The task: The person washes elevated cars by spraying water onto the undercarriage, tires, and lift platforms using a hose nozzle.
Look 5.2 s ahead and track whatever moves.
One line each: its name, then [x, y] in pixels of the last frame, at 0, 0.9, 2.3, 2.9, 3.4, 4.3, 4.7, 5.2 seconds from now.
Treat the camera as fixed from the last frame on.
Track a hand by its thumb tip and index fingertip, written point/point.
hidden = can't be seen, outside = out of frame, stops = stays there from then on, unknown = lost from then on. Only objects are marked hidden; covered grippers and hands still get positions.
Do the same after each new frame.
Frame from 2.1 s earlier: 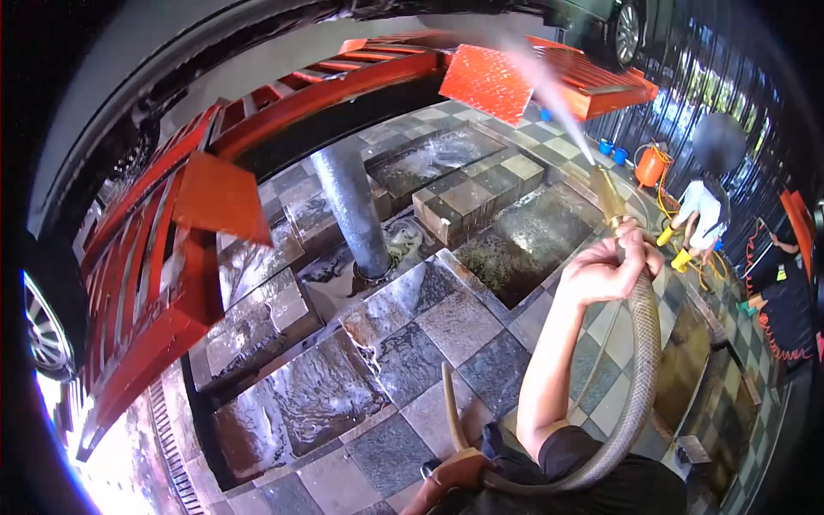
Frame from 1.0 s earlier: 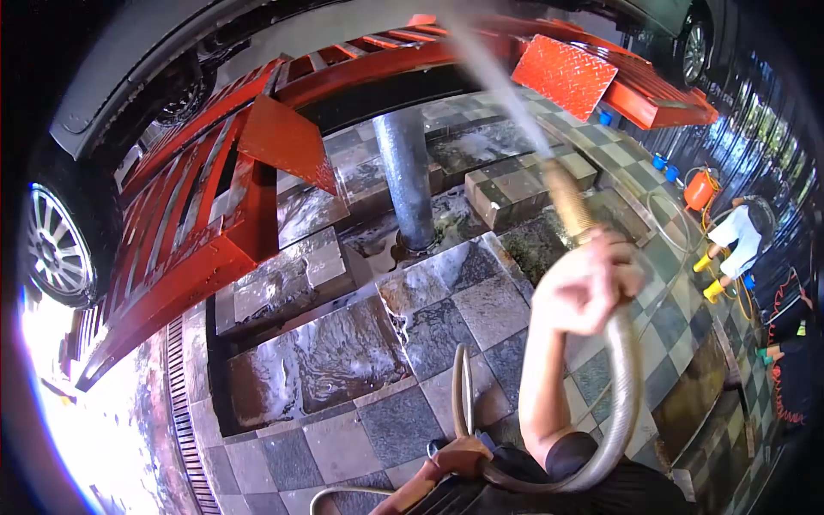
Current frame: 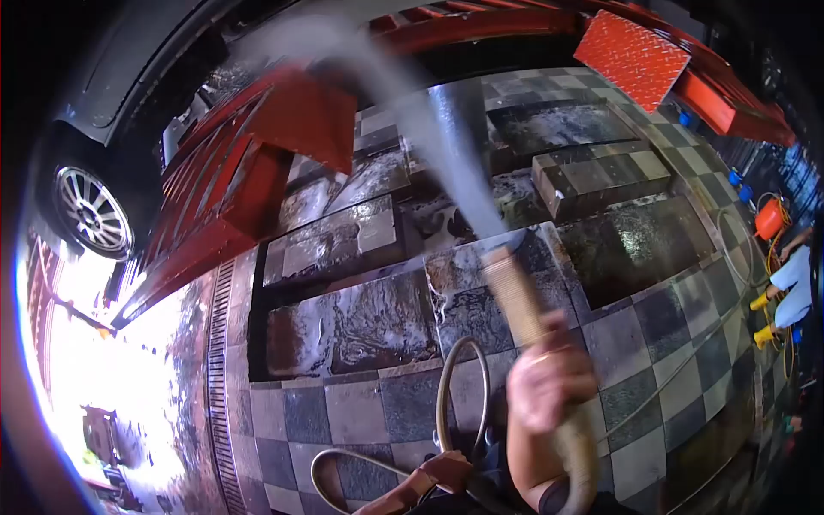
water hose with brass nozzle: [577, 444] [635, 461] [610, 483] [639, 493] [627, 486] [629, 481] [633, 485] [659, 479]
left hand: [457, 482]/[458, 477] [469, 478]/[472, 474] [475, 480]/[477, 473] [475, 487]/[481, 480] [481, 487]/[487, 478] [476, 484]/[485, 475] [476, 484]/[484, 477] [468, 485]/[481, 473]
right hand: [564, 390]/[558, 387] [637, 439]/[627, 439] [618, 488]/[616, 486] [675, 483]/[672, 484] [659, 473]/[655, 473] [681, 466]/[676, 465] [691, 470]/[686, 465] [725, 455]/[715, 453]

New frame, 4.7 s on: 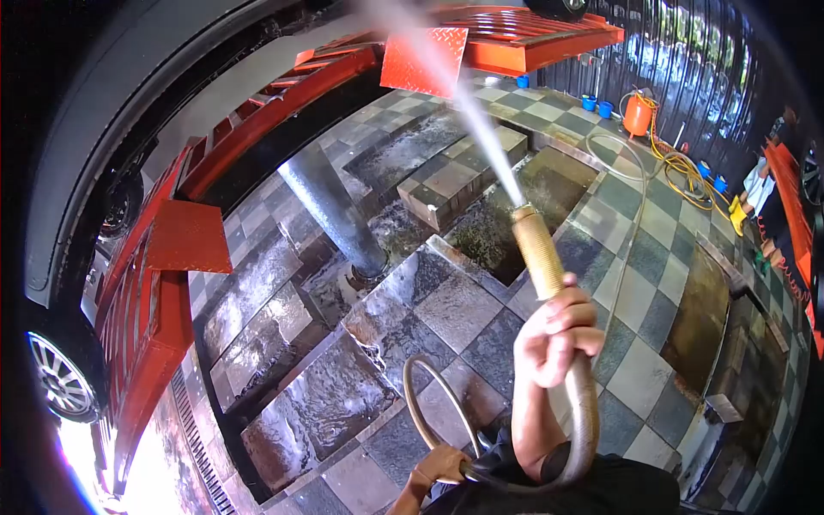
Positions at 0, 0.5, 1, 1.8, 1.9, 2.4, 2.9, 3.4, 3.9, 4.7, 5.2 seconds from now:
water hose with brass nozzle: [582, 393] [610, 374] [574, 277] outside outside outside outside hidden hidden hidden hidden
left hand: [461, 474]/[466, 465] [456, 479]/[462, 463] [452, 487]/[447, 470] outside outside outside outside outside outside unknown
right hand: [563, 340]/[559, 340] [626, 308]/[615, 313] [492, 153]/[494, 167] [89, 343]/[89, 343] [91, 361]/[92, 360] [104, 374]/[104, 373] [100, 458]/[103, 460] unknown

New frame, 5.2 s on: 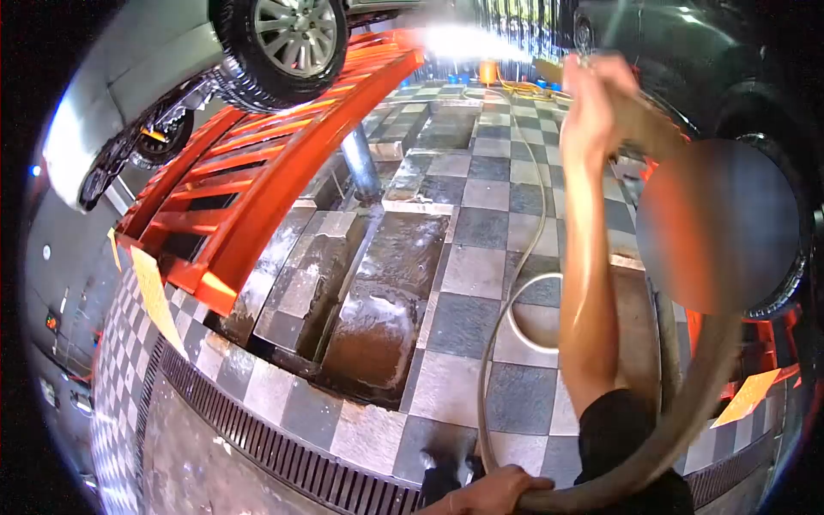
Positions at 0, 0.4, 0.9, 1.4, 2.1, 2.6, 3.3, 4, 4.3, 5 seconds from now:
water hose with brass nozzle: [717, 348] hidden hidden hidden hidden [753, 475] [579, 74] [538, 34] [623, 13] [639, 25]
left hand: [531, 505]/[550, 489] outside outside outside outside outside [421, 486]/[429, 473] [487, 458]/[491, 439] [499, 452]/[498, 442] [489, 465]/[499, 446]

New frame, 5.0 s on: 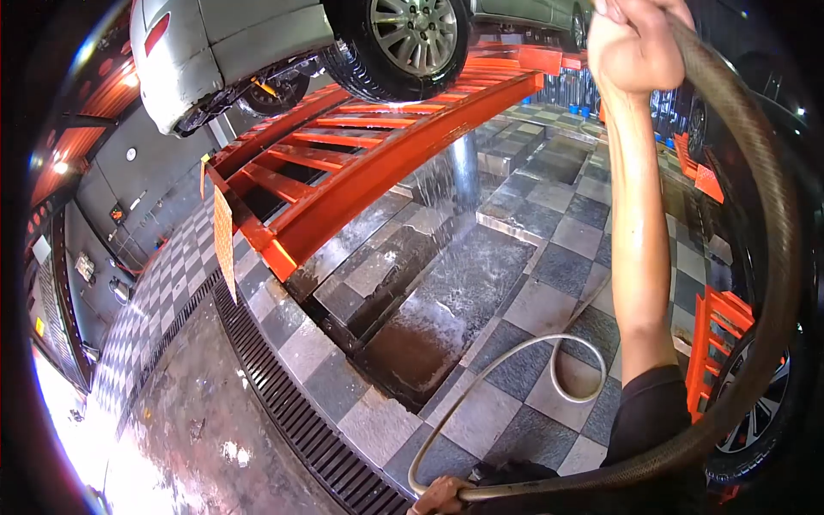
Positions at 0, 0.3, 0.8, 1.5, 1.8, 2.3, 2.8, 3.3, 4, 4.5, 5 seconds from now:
water hose with brass nozzle: [747, 122] [676, 178] [776, 168] hidden hidden hidden hidden hidden hidden outside [142, 471]
left hand: [458, 500]/[475, 488] [466, 502]/[478, 490] [468, 506]/[475, 495] outside outside outside outside outside outside outside [220, 514]/[228, 513]
right hand: [626, 0]/[633, 15] [532, 120]/[549, 137] [692, 40]/[691, 56] unknown

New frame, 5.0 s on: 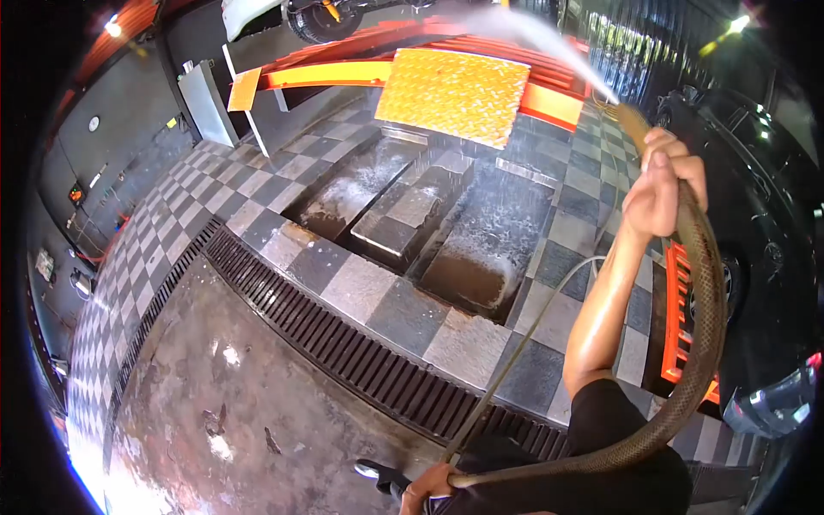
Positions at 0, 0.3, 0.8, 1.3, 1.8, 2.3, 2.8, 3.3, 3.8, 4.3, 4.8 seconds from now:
water hose with brass nozzle: [703, 257] [579, 300] [249, 313] [204, 205] [175, 188] [163, 165] [199, 201] [208, 211] [227, 242] [222, 247] [213, 247]
left hand: [452, 488]/[462, 477] [333, 494]/[348, 485] [241, 455]/[253, 452] [203, 369]/[212, 369] [188, 306]/[195, 308] [159, 249]/[163, 253] [195, 289]/[201, 290] [199, 291]/[208, 296] [204, 306]/[216, 303] [206, 317]/[217, 315] [206, 318]/[216, 317]
right hand: [664, 157]/[664, 173] [287, 84]/[288, 114] [147, 174]/[150, 189] [157, 129]/[157, 141] [162, 129]/[162, 138] [169, 123]/[169, 128] [174, 125]/[176, 129] [179, 130]/[183, 133] [178, 153]/[182, 156] [173, 166]/[177, 168] [159, 171]/[163, 172]

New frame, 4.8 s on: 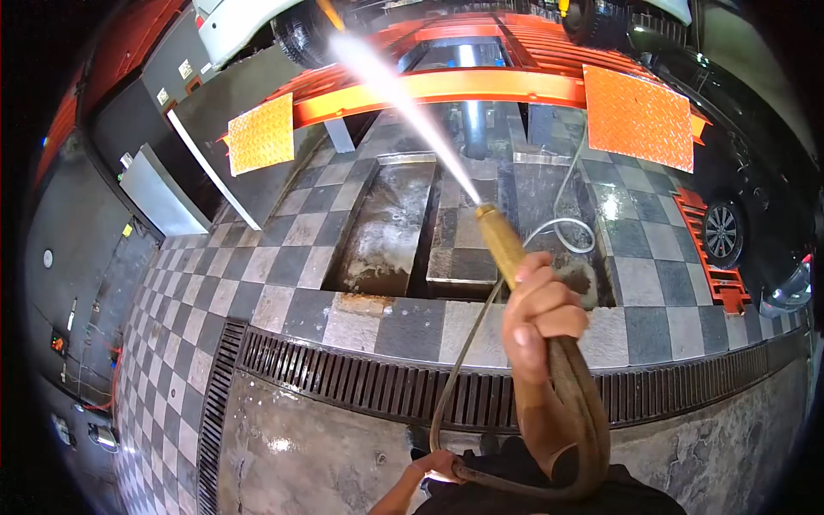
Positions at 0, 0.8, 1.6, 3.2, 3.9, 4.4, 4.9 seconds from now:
water hose with brass nozzle: [579, 393] [579, 413] [601, 412] [588, 425] [646, 417] [634, 402] [550, 325]
left hand: [460, 482]/[460, 469] [464, 483]/[462, 471] [461, 485]/[462, 472] [463, 483]/[460, 471] [460, 481]/[457, 466] [459, 485]/[455, 470] [438, 480]/[442, 465]
right hand: [517, 343]/[535, 337] [530, 371]/[547, 362] [560, 376]/[570, 374] [630, 363]/[624, 368] [686, 361]/[672, 361] [649, 339]/[642, 346] [409, 248]/[422, 256]

